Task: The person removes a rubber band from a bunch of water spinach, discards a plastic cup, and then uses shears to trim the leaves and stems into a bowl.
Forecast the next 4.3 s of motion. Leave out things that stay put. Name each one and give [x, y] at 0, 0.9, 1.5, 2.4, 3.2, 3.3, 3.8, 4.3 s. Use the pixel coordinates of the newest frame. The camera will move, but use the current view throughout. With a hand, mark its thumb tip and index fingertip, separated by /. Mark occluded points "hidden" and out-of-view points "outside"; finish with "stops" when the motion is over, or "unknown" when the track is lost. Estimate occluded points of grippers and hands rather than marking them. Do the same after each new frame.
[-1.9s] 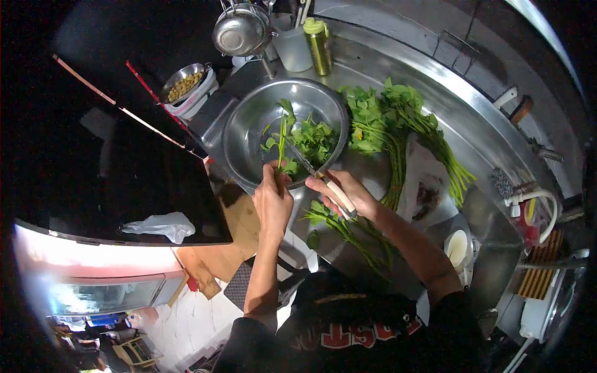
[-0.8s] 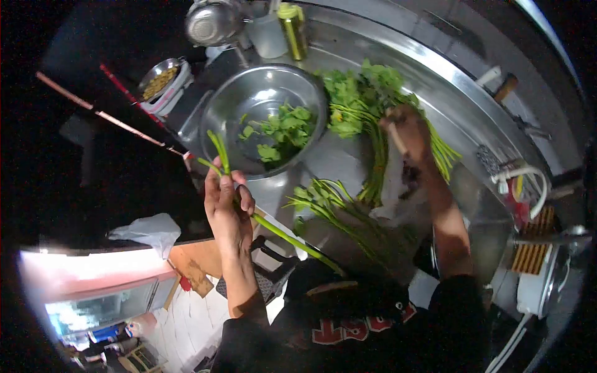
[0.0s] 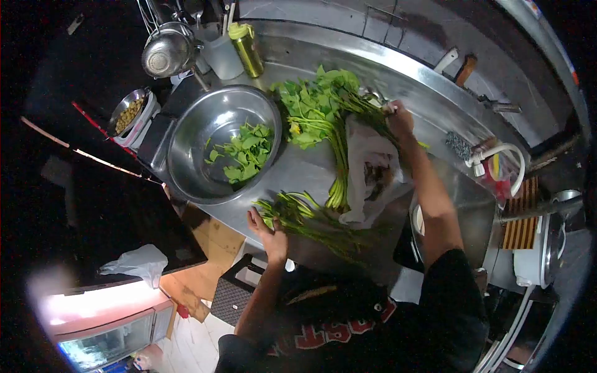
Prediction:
shears with cream handles: [384, 106] [282, 170] [261, 189] [267, 179] [258, 175] [263, 172] [391, 104] [383, 111]
water spinach stalk: hidden [230, 184] [226, 186] [227, 193] [231, 206] [231, 207] [281, 226] hidden
left hand: [273, 216]/[254, 205] [222, 162]/[223, 155] [221, 169]/[221, 163] [231, 172]/[228, 167] [221, 178]/[228, 167] [220, 179]/[226, 168] [269, 217]/[266, 213] [281, 228]/[263, 211]
right hand: [385, 111]/[388, 105] [267, 182]/[275, 174] [255, 203]/[264, 199] [258, 191]/[268, 186] [253, 183]/[258, 188] [258, 183]/[264, 185] [393, 106]/[397, 95] [386, 119]/[387, 107]

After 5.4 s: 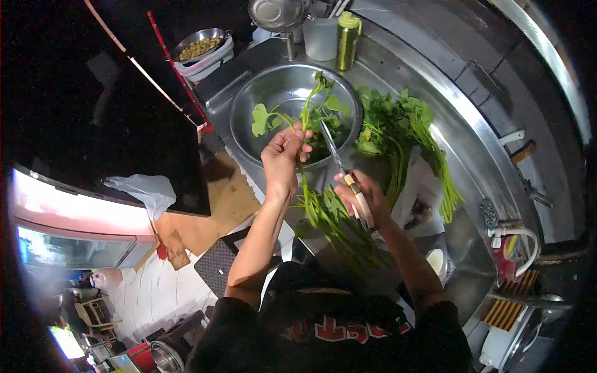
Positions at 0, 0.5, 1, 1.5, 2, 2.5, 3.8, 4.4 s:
shears with cream handles: [347, 177] [337, 166] [341, 161] [341, 154] [346, 163] [343, 163] [338, 171] [391, 156]
water spinach stalk: [302, 145] [303, 149] [298, 163] [299, 171] [290, 151] [290, 154] [295, 152] [297, 176]
left hand: [298, 130]/[303, 124] [303, 135]/[304, 130] [294, 136]/[300, 130] [298, 141]/[303, 131] [293, 135]/[292, 135] [300, 142]/[297, 138] [305, 140]/[301, 135] [302, 144]/[308, 139]
right hand: [333, 188]/[339, 180] [326, 171]/[330, 176] [330, 165]/[335, 170] [330, 156]/[333, 163] [340, 165]/[336, 171] [337, 166]/[334, 173] [327, 182]/[340, 170] [378, 159]/[387, 159]

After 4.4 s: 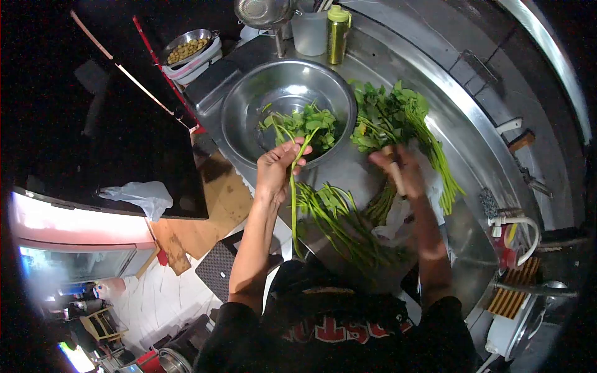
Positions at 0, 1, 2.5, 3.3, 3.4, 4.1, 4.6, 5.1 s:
shears with cream handles: [388, 152] [445, 148] [437, 137] [423, 132] [388, 151] [338, 179] [334, 174] [339, 172]
water spinach stalk: [293, 177] [329, 218] hidden hidden hidden hidden hidden hidden
water spinach stalk: hidden hidden hidden [395, 115] [367, 138] [289, 145] [286, 145] [289, 149]
left hand: [296, 144]/[302, 139] [326, 206]/[322, 187] [359, 224]/[358, 226] [380, 121]/[388, 121] [360, 118]/[369, 117] [300, 137]/[294, 134] [303, 143]/[291, 139] [301, 143]/[286, 135]
right hand: [375, 156]/[384, 155] [440, 154]/[449, 145] [432, 139]/[441, 132] [406, 140]/[418, 125] [370, 158]/[385, 142] [326, 187]/[329, 183] [324, 181]/[324, 180] [326, 179]/[331, 181]

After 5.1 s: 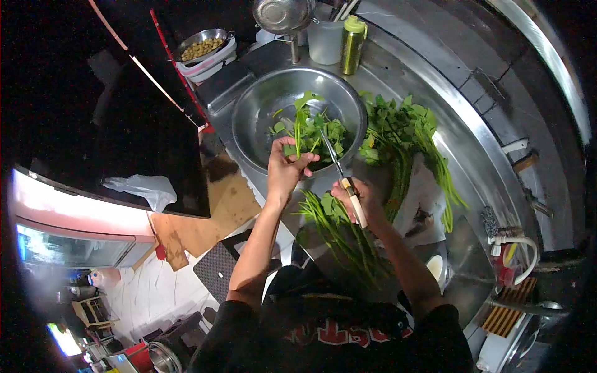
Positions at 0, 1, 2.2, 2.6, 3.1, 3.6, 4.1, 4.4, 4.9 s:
shears with cream handles: [346, 183] [343, 174] [345, 186] [339, 194] [346, 189] [345, 188] [459, 162] [454, 165] [460, 148]
water spinach stalk: [298, 157] [288, 180] [288, 169] [293, 172] [295, 172] [297, 179] [300, 199] [335, 221] hidden
left hand: [311, 151]/[297, 143] [306, 160]/[297, 145] [288, 173]/[293, 149] [297, 166]/[301, 150] [307, 160]/[309, 144] [315, 163]/[315, 147] [283, 163]/[286, 153] [323, 202]/[327, 201] [305, 214]/[298, 198]
right hand: [333, 189]/[338, 191] [329, 178]/[337, 183] [337, 195]/[337, 194] [332, 205]/[332, 200] [336, 200]/[340, 199] [336, 198]/[343, 196] [453, 163]/[460, 162] [453, 170]/[461, 162] [459, 148]/[468, 143]

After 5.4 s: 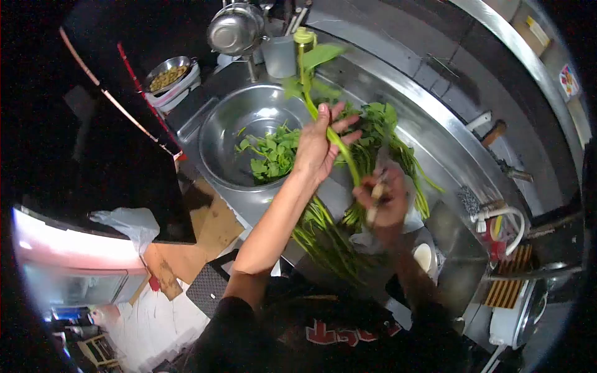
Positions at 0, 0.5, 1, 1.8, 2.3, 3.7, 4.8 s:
shears with cream handles: [379, 186] [321, 201] [295, 193] [291, 177] [283, 184] [286, 173] [285, 184]
water spinach stalk with broad leaves: [328, 132] [258, 167] [247, 168] [246, 171] [247, 174] [253, 172] [251, 186]
left hand: [324, 104]/[335, 100] [250, 155]/[263, 158] [252, 156]/[255, 158] [253, 156]/[248, 156] [256, 158]/[248, 159] [262, 162]/[257, 161] [257, 159]/[249, 157]
right hand: [368, 186]/[379, 171] [315, 204]/[312, 200] [284, 193]/[289, 205] [279, 180]/[286, 189] [272, 189]/[283, 198] [282, 171]/[284, 186] [275, 189]/[284, 197]

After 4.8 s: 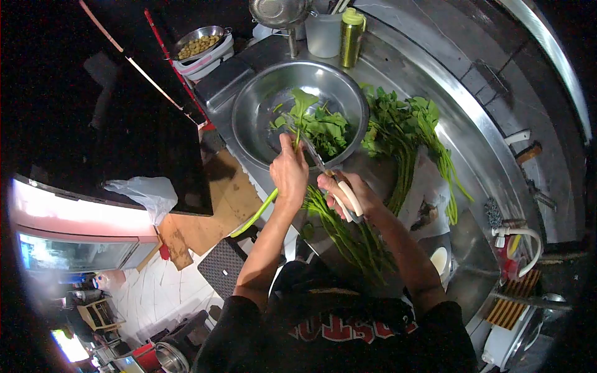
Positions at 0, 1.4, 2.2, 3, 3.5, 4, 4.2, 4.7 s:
shears with cream handles: [329, 173] [458, 156] [489, 140] [365, 182] [341, 159] [349, 153] [347, 161] [340, 168]
water spinach stalk: hidden hidden [474, 116] [308, 136] [302, 142] [287, 147] [284, 146] [286, 152]
left hand: [300, 142]/[291, 138] [341, 195]/[340, 171] [344, 100]/[347, 93] [315, 138]/[303, 120] [308, 146]/[299, 127] [293, 137]/[289, 128] [287, 134]/[288, 129] [288, 138]/[287, 134]
right hand: [319, 178]/[325, 187] [455, 162]/[463, 156] [475, 137]/[481, 130] [349, 189]/[357, 172] [329, 170]/[337, 161] [336, 160]/[348, 165] [333, 167]/[344, 173] [329, 173]/[336, 182]

